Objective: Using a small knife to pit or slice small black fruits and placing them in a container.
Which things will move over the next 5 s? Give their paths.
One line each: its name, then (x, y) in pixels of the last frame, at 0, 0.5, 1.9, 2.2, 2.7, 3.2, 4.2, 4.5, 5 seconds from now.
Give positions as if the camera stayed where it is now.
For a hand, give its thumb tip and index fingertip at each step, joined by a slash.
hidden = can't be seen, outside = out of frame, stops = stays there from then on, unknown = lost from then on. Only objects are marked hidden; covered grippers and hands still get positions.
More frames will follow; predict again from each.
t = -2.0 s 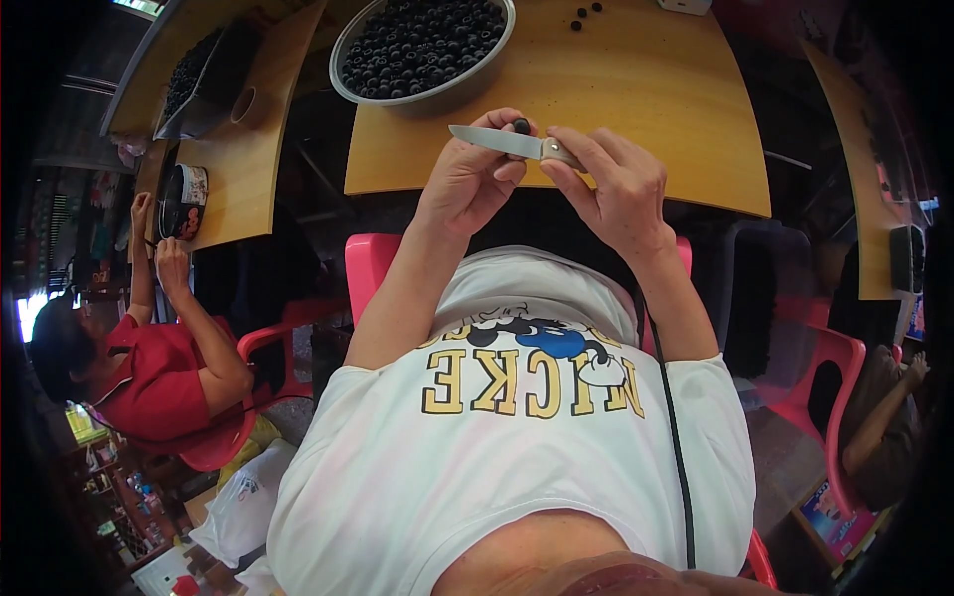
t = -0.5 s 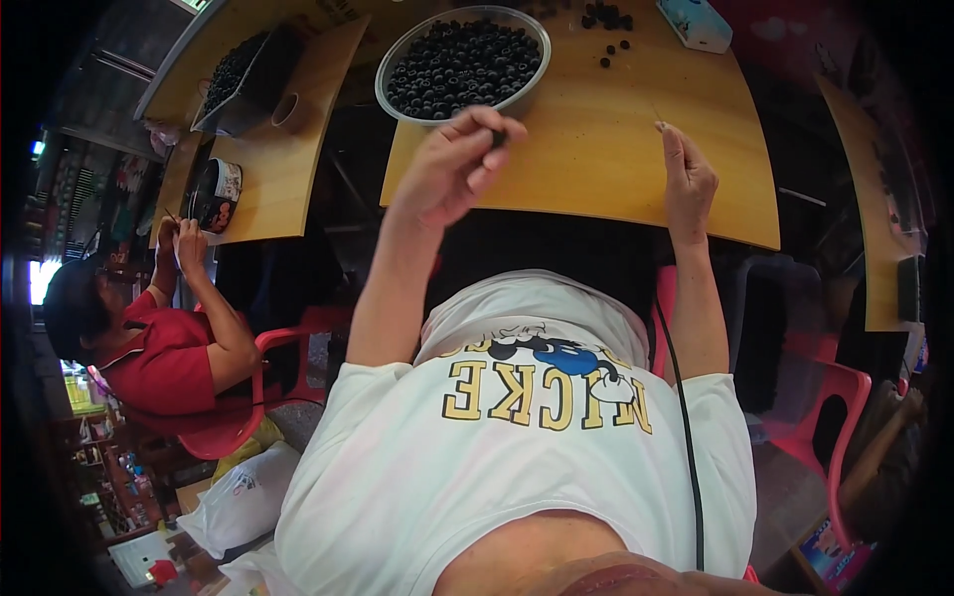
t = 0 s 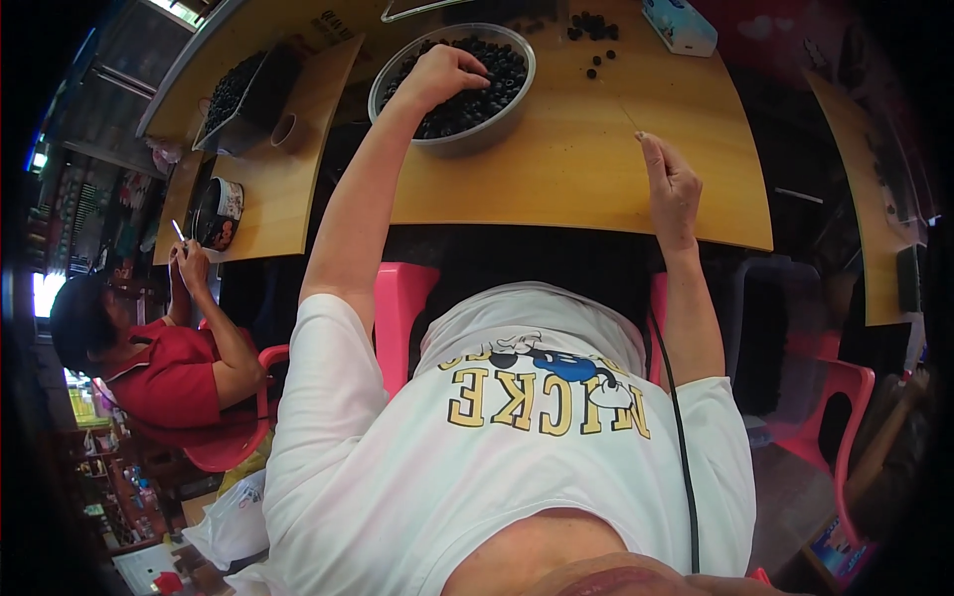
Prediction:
small knife: (638, 134) (644, 125) (561, 177) (562, 178) (658, 127) (641, 136) (623, 122) (626, 123) (637, 131)
small black fruit: hidden (541, 75) (552, 159) (548, 161) (537, 168) hidden hidden hidden hidden
left hand: (486, 86)/(487, 74) (531, 76)/(553, 74) (530, 158)/(551, 151) (524, 161)/(543, 152) (527, 173)/(543, 159) (499, 99)/(512, 96) (308, 506)/(429, 575) (269, 504)/(359, 578) (231, 545)/(278, 592)
right hand: (647, 142)/(646, 137) (635, 151)/(630, 134) (584, 194)/(588, 164) (583, 192)/(587, 164) (654, 141)/(658, 132) (646, 146)/(648, 142) (633, 135)/(627, 136) (634, 138)/(629, 140) (637, 142)/(638, 141)

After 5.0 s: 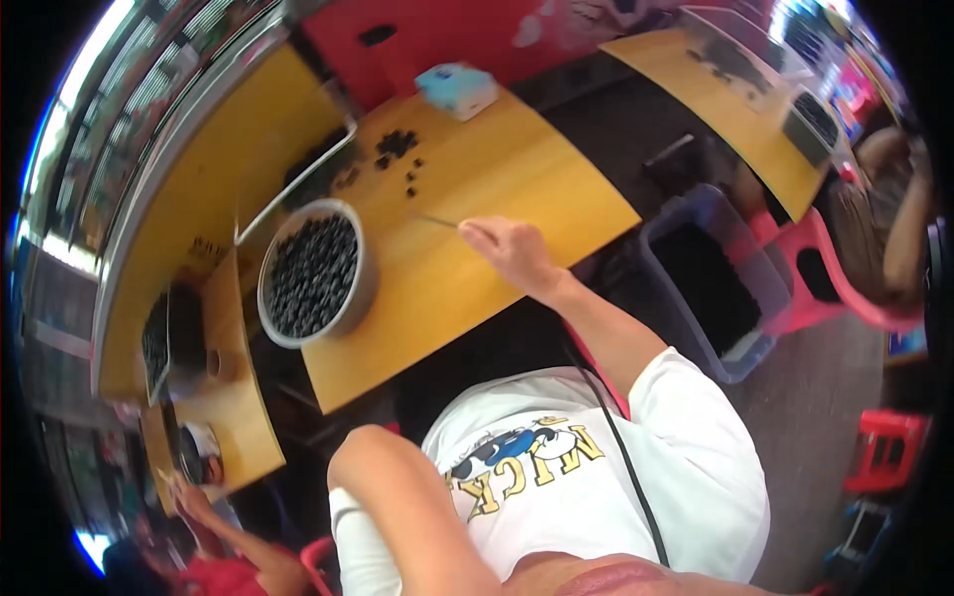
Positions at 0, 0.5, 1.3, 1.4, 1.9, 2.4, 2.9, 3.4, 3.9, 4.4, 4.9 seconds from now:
small knife: (456, 226) (455, 228) (445, 233) (439, 240) (426, 274) (427, 303) (413, 318) (407, 319) (422, 269) (449, 226) (444, 230)
small black fruit: hidden hidden (335, 272) (356, 289) (421, 307) (408, 305) (395, 303) (389, 314) (385, 336) (364, 335) hidden
left hand: outside (332, 291)/(327, 275) (323, 286)/(327, 269) (344, 299)/(346, 282) (407, 309)/(413, 292) (422, 307)/(429, 294) (386, 313)/(387, 300) (374, 326)/(378, 316) (378, 341)/(370, 335) (357, 337)/(363, 327) (320, 262)/(310, 259)
right hand: (460, 236)/(464, 232) (465, 233)/(468, 224) (455, 240)/(454, 234) (453, 246)/(449, 239) (437, 290)/(425, 277) (439, 306)/(424, 294) (436, 318)/(420, 299) (430, 321)/(416, 297) (440, 276)/(435, 254) (457, 236)/(456, 224) (456, 236)/(456, 226)

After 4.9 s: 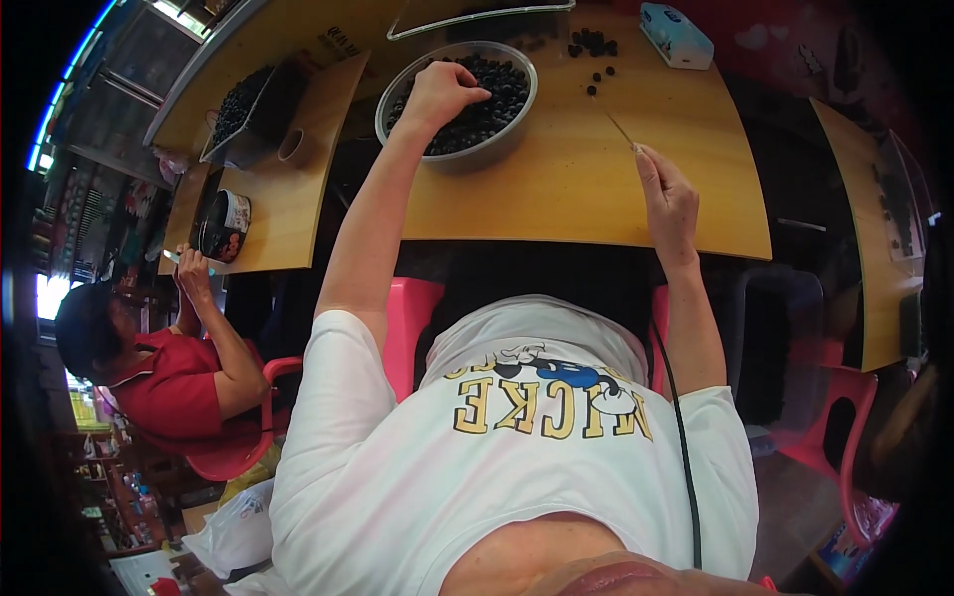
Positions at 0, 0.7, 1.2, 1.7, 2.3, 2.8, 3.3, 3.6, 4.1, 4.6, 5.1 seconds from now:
small knife: (632, 145) (615, 156) (602, 187) (583, 182) (558, 205) (563, 193) (564, 193) (633, 146) (641, 146) (641, 143) (633, 146)
small black fruit: hidden (552, 153) (590, 210) (583, 190) (557, 173) (554, 177) (549, 177) (540, 188) (546, 198) hidden hidden
left hand: (484, 93)/(473, 85) (538, 145)/(560, 138) (579, 201)/(591, 196) (574, 192)/(583, 191) (544, 173)/(553, 163) (535, 178)/(546, 171) (534, 181)/(531, 177) (526, 186)/(523, 175) (534, 184)/(548, 181) outside (456, 118)/(462, 106)
right hand: (643, 157)/(642, 149) (616, 175)/(612, 160) (597, 197)/(589, 183) (591, 201)/(587, 179) (577, 220)/(582, 192) (582, 209)/(591, 184) (581, 209)/(590, 185) (629, 167)/(639, 154) (648, 157)/(652, 153) (649, 155)/(647, 152) (639, 158)/(640, 153)

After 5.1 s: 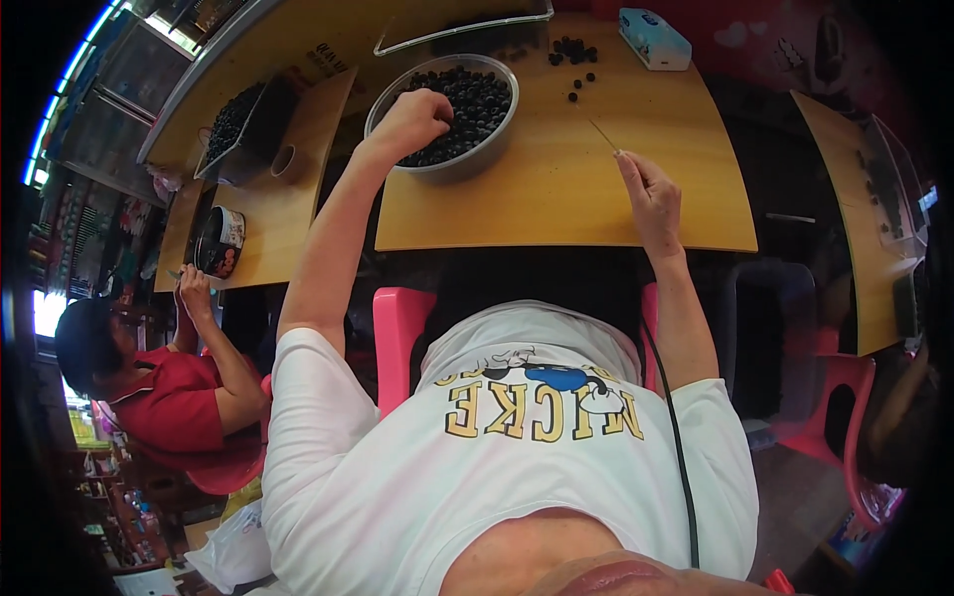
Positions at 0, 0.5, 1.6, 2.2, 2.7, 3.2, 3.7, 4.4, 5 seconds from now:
small knife: (616, 149) (612, 149) (549, 200) (546, 200) (618, 145) (607, 148) (605, 149) (565, 176) (530, 209)
small black fruit: hidden (487, 116) (539, 181) (527, 184) (504, 188) hidden hidden hidden hidden
left hand: (445, 129)/(450, 117) (482, 115)/(483, 108) (514, 183)/(530, 173) (507, 188)/(515, 180) (488, 183)/(507, 167) (457, 120)/(464, 110) (461, 102)/(466, 101) (498, 188)/(515, 182) (497, 190)/(516, 191)
right hand: (622, 161)/(623, 155) (620, 161)/(622, 157) (565, 215)/(576, 184) (563, 216)/(570, 185) (629, 157)/(634, 150) (619, 163)/(624, 156) (617, 164)/(622, 157) (584, 189)/(588, 173) (549, 223)/(554, 193)

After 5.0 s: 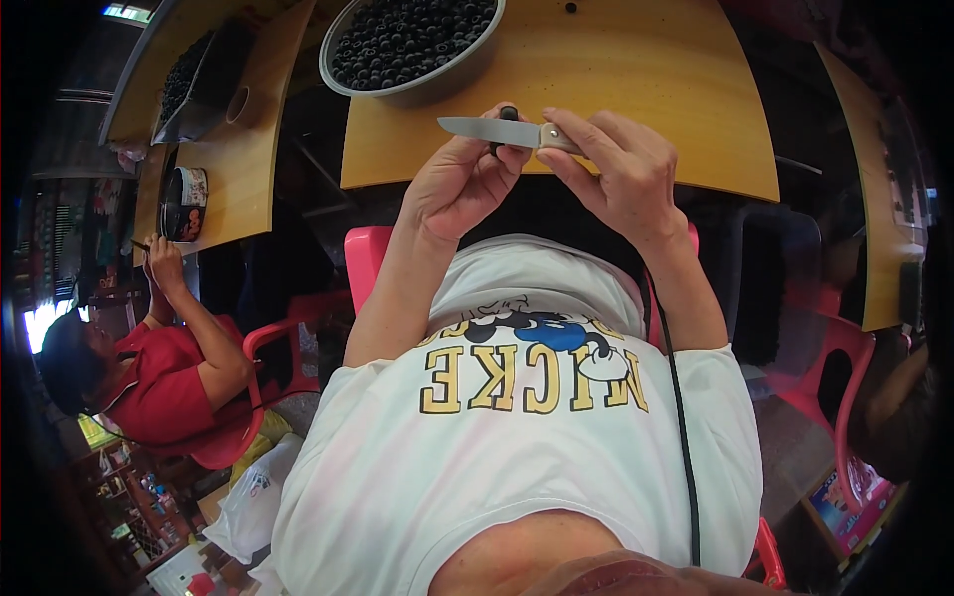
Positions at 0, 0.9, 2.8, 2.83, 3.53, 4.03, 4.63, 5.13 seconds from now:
small knife: (523, 134) (524, 134) (517, 143) (518, 143) (610, 67) (621, 70) (609, 68) (589, 89)
small black fruit: (508, 115) (498, 117) (508, 125) (507, 125) (497, 137) (443, 87) hidden hidden
left hand: (481, 111)/(505, 111) (474, 123)/(483, 105) (484, 128)/(498, 114) (484, 129)/(499, 115) (483, 137)/(500, 123) (424, 73)/(438, 69) (399, 41)/(393, 31) (518, 106)/(542, 101)
right hand: (548, 151)/(555, 114) (548, 150)/(554, 113) (542, 157)/(546, 120) (542, 157)/(546, 120) (623, 85)/(625, 74) (633, 84)/(635, 76) (625, 85)/(628, 78) (587, 114)/(575, 95)

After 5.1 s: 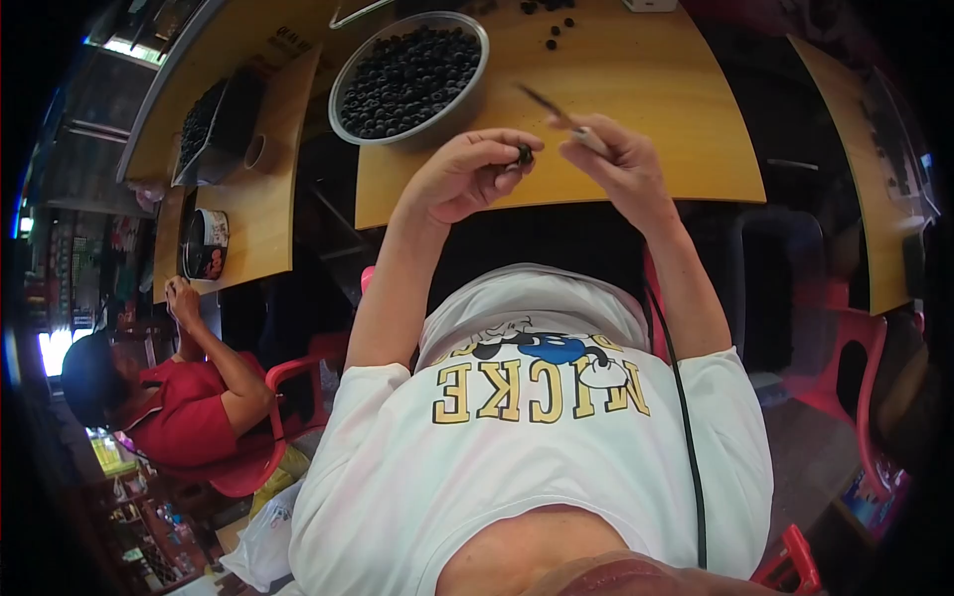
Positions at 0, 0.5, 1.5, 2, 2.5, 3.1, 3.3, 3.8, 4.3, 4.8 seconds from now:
small knife: (568, 122) (567, 144) (513, 163) (515, 166) (584, 99) (594, 96) (600, 92) (593, 99) (554, 130) (519, 175)
small black fruit: (523, 153) (550, 151) (508, 147) (503, 152) (497, 156) hidden hidden hidden hidden hidden
small black fruit: hidden hidden hidden hidden hidden hidden hidden hidden (492, 120) (506, 154)
left hand: (508, 144)/(530, 138) (538, 150)/(547, 148) (486, 147)/(500, 142) (485, 155)/(490, 146) (483, 156)/(496, 138) outside outside (433, 66)/(436, 49) (472, 123)/(484, 105) (484, 155)/(498, 139)
right hand: (568, 145)/(556, 129) (557, 164)/(555, 143) (537, 177)/(544, 149) (537, 179)/(544, 153) (598, 116)/(606, 105) (605, 112)/(609, 105) (609, 106)/(612, 100) (603, 112)/(606, 107) (575, 142)/(577, 124) (544, 186)/(546, 156)

